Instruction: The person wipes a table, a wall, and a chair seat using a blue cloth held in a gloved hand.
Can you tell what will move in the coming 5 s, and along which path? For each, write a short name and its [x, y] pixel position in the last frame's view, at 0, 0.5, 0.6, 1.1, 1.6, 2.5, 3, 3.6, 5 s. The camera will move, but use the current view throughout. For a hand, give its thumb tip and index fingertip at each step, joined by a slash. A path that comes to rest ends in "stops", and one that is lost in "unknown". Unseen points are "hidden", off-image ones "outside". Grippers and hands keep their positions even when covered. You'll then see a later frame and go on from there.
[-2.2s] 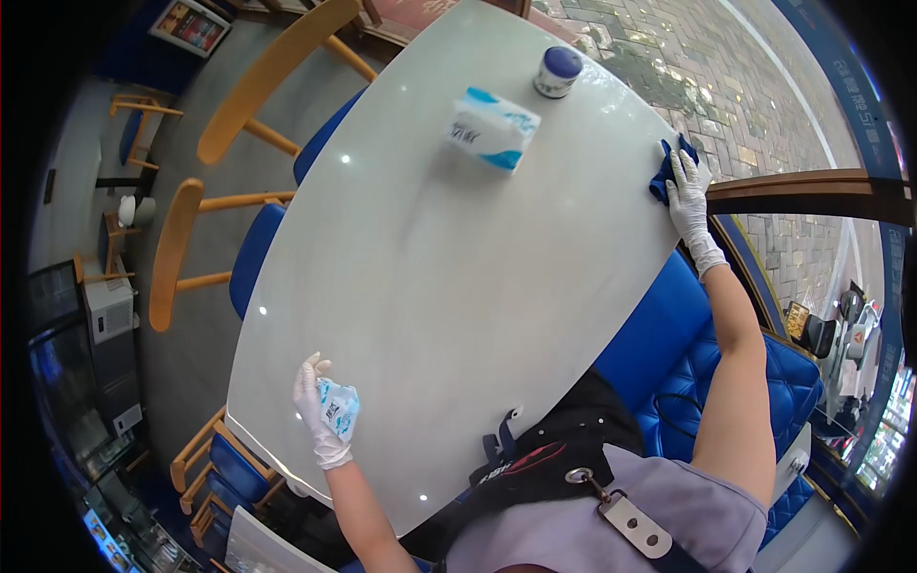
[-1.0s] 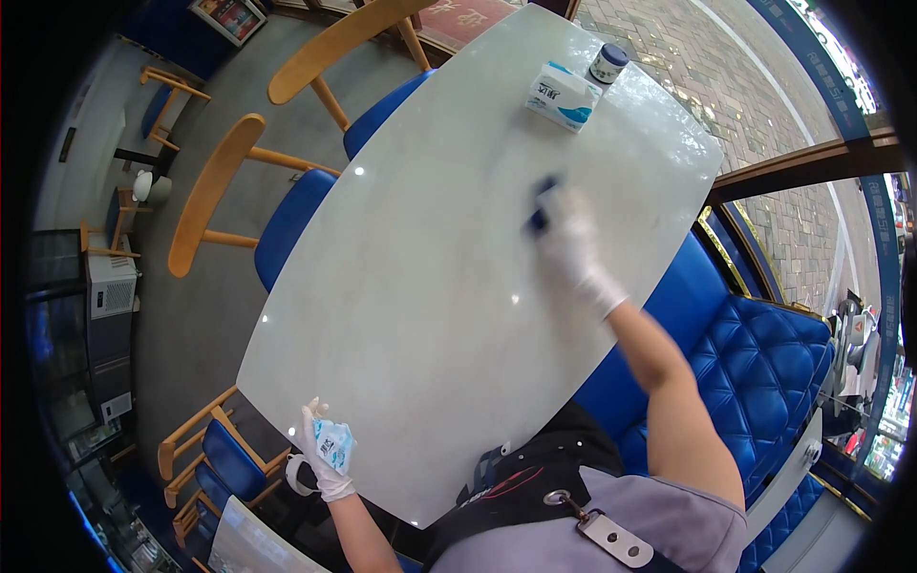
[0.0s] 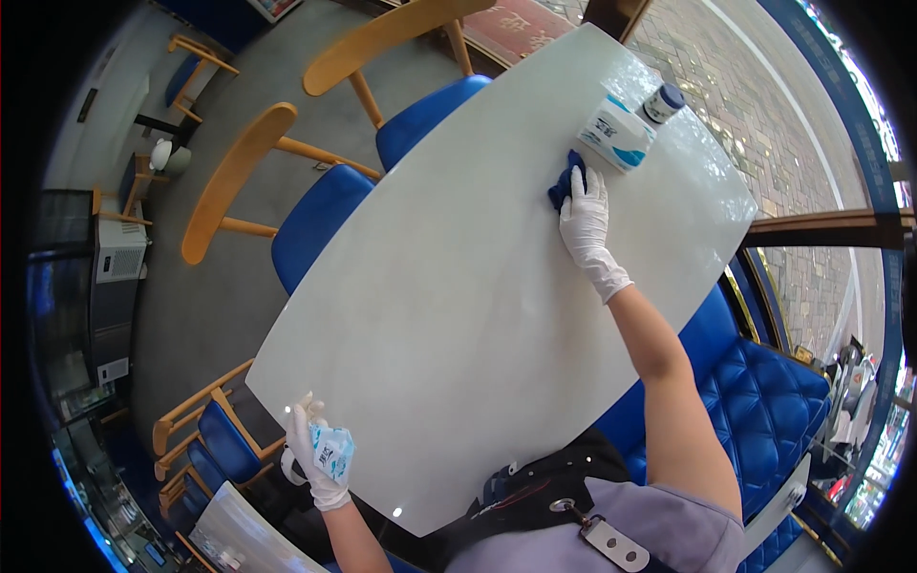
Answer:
blue cleaning cloth: [569, 180] [470, 156] [521, 93] [454, 111] [333, 255] [390, 488] [352, 284] [424, 317] [426, 349]
crumpled blue and white tissue wrapper: [332, 451] [329, 437] [330, 446] [331, 470] [325, 491] [292, 514] [287, 505] [288, 491] [295, 484]
left hand: [293, 409]/[309, 397] [324, 404]/[313, 385] [324, 416]/[312, 401] [301, 443]/[310, 434] [293, 467]/[302, 458] [267, 490]/[275, 484] [260, 472]/[273, 468] [264, 450]/[279, 447] [272, 443]/[289, 440]
right hand: [570, 190]/[576, 165] [477, 161]/[471, 141] [527, 91]/[536, 82] [450, 98]/[448, 93] [315, 248]/[328, 244] [409, 505]/[387, 504] [359, 290]/[360, 282] [439, 337]/[438, 318] [439, 371]/[430, 352]

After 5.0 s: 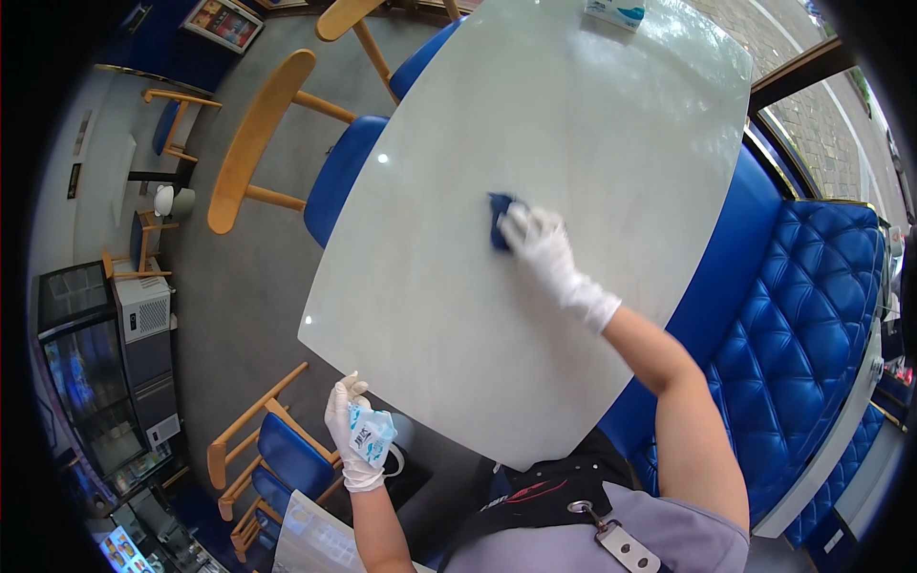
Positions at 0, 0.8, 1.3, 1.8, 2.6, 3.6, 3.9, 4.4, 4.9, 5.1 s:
blue cleaning cloth: [503, 221] [545, 191] [459, 384] [598, 184] [718, 172] [539, 454] [521, 434] [472, 428] [357, 322] [602, 175]
crumpled blue and white tissue wrapper: [371, 433] [369, 446] [376, 420] [381, 407] [384, 407] [375, 501] [376, 497] [387, 489] [377, 469] [370, 458]
left hand: [336, 384]/[357, 377] [336, 398]/[357, 392] [343, 362]/[364, 358] [358, 350]/[378, 349] [360, 354]/[380, 352] [357, 467]/[374, 461] [355, 464]/[369, 458] [360, 458]/[372, 454] [351, 437]/[365, 432] [342, 422]/[360, 419]
right hand: [522, 245]/[509, 222] [562, 207]/[553, 184] [470, 413]/[447, 403] [599, 216]/[603, 188] [717, 166]/[728, 172] [536, 458]/[548, 452] [544, 454]/[529, 449] [466, 433]/[468, 424] [383, 335]/[379, 328] [619, 211]/[613, 182]

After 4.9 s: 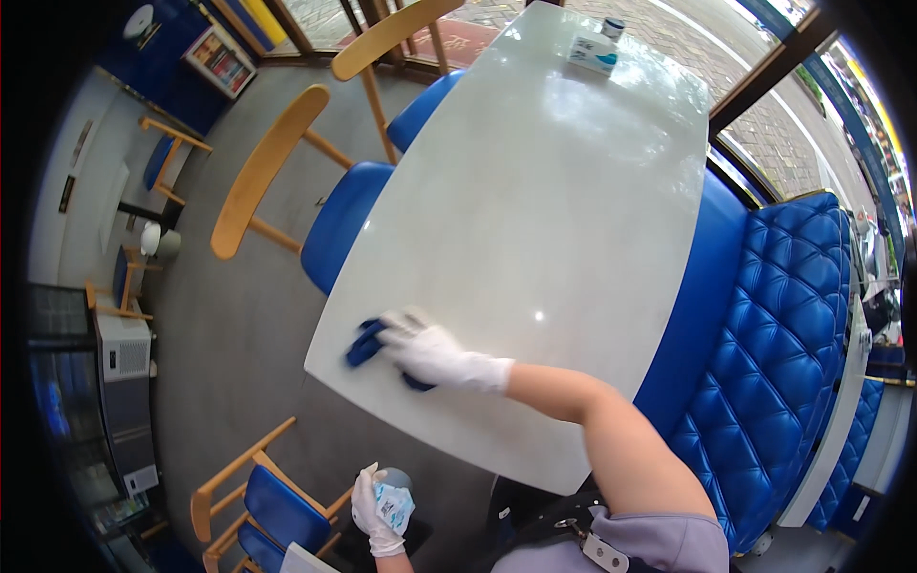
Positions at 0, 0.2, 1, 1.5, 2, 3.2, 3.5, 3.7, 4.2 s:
blue cleaning cloth: [375, 347] [601, 204] [490, 348] [621, 216] [509, 434] [308, 350] [283, 402] [251, 408] [198, 310]
crumpled blue and white tissue wrapper: [394, 506] [387, 493] [366, 467] [380, 499] [391, 568] [295, 523] [255, 508] [228, 485] [162, 410]
left hand: [365, 472]/[378, 467] [356, 455]/[373, 452] [335, 423]/[350, 422] [349, 463]/[366, 456] [356, 543]/[368, 534] [268, 507]/[278, 499] [233, 499]/[239, 491] [209, 476]/[214, 468] [150, 404]/[155, 397]
right hand: [403, 359]/[398, 353] [618, 235]/[612, 209] [520, 351]/[507, 343] [640, 252]/[619, 230] [542, 483]/[521, 461] [307, 349]/[302, 344] [282, 408]/[284, 403] [250, 410]/[252, 402] [189, 302]/[195, 305]

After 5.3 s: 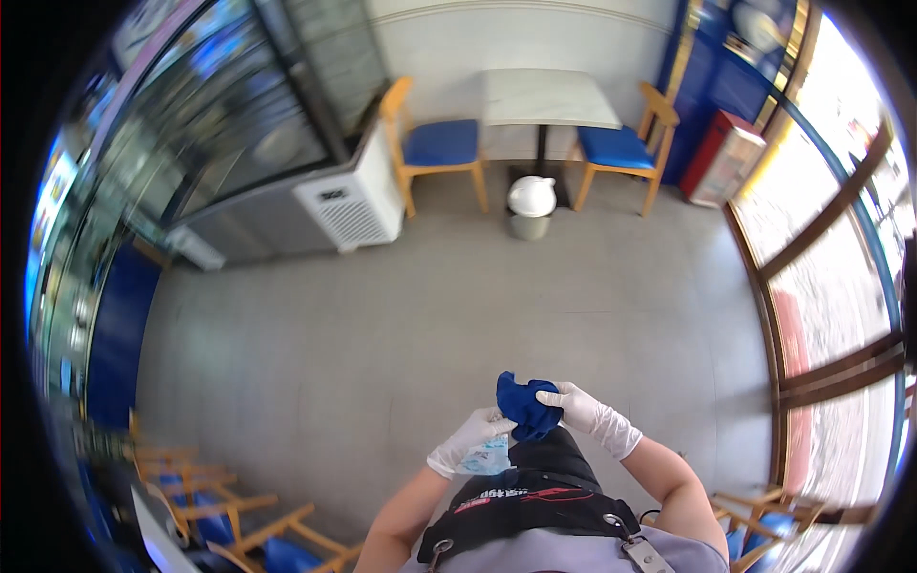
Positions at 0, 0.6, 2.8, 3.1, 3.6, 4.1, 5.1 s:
blue cleaning cloth: [527, 405] [570, 262] [635, 142] [631, 149] [611, 111] [595, 91] [595, 128]
crumpled blue and white tissue wrapper: [486, 454] [522, 258] [500, 141] [497, 140] [521, 122] [529, 116] [509, 142]
left hand: [513, 423]/[518, 422] [544, 229]/[547, 232] [500, 130]/[506, 139] [494, 128]/[501, 136] [512, 114]/[518, 121] [521, 114]/[525, 120] [499, 133]/[505, 141]
right hand: [539, 393]/[524, 395] [590, 241]/[570, 252] [627, 145]/[635, 144] [625, 147]/[635, 153] [607, 109]/[615, 112] [592, 90]/[599, 92] [593, 131]/[594, 123]

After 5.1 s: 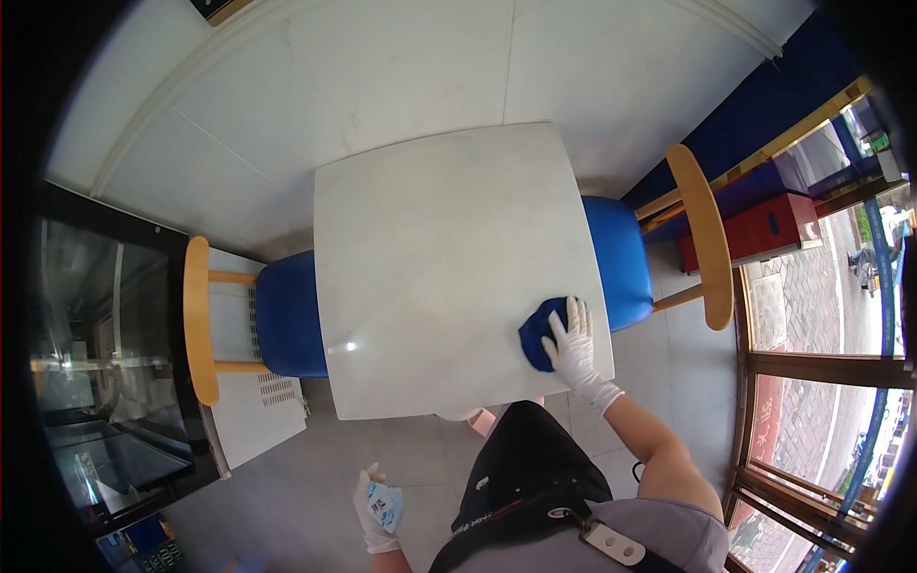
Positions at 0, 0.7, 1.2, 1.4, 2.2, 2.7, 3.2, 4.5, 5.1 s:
blue cleaning cloth: [546, 332] [568, 145] [544, 109] [536, 128] [522, 125] [530, 132] [499, 125] [629, 104] [628, 93]
crumpled blue and white tissue wrapper: [384, 506] [378, 459] [370, 437] [368, 430] [356, 386] [361, 400] [353, 408] hidden [351, 360]
left hand: [360, 474]/[376, 467] [354, 427]/[369, 424] [342, 392]/[357, 399] [339, 389]/[354, 398] [342, 371]/[356, 386] [347, 376]/[361, 386] [341, 387]/[354, 388] [346, 348]/[359, 351] [335, 341]/[348, 348]
right hand: [542, 342]/[546, 318] [573, 130]/[582, 127] [555, 105]/[565, 108] [540, 124]/[550, 118] [552, 117]/[561, 115] [545, 127]/[547, 126] [513, 116]/[514, 116] [639, 103]/[639, 101] [614, 85]/[627, 89]

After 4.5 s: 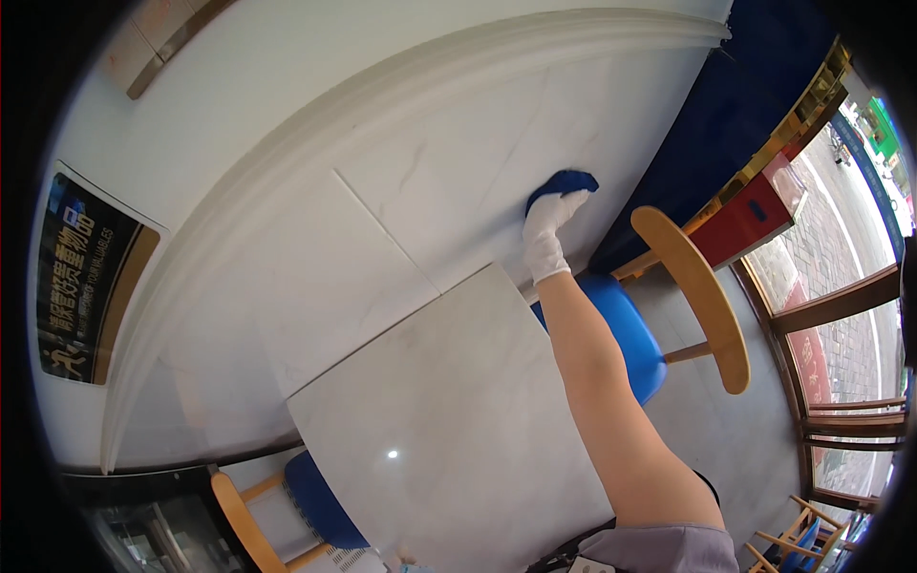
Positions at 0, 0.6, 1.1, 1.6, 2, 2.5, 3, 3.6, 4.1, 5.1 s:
blue cleaning cloth: [562, 188] [556, 175] [572, 101] [484, 158] [611, 100] [349, 231] [432, 292] [412, 308] [348, 342] [196, 348]
crumpled blue and white tissue wrapper: hidden [402, 555] [394, 546] [385, 535] [400, 562] [412, 567] outside outside outside outside
left hand: [393, 549]/[404, 548] [381, 544]/[395, 548] [369, 529]/[383, 537] [359, 520]/[375, 518] [374, 538]/[389, 535] [387, 539]/[397, 530] [401, 557]/[417, 554] [399, 564]/[411, 561] [402, 570]/[409, 564] outside
right hand: [573, 184]/[571, 174] [535, 176]/[552, 167] [561, 108]/[603, 85] [507, 153]/[520, 115] [596, 83]/[615, 78] [341, 252]/[305, 240] [431, 299]/[404, 310] [399, 304]/[384, 319] [341, 329]/[326, 337] [213, 359]/[186, 368]

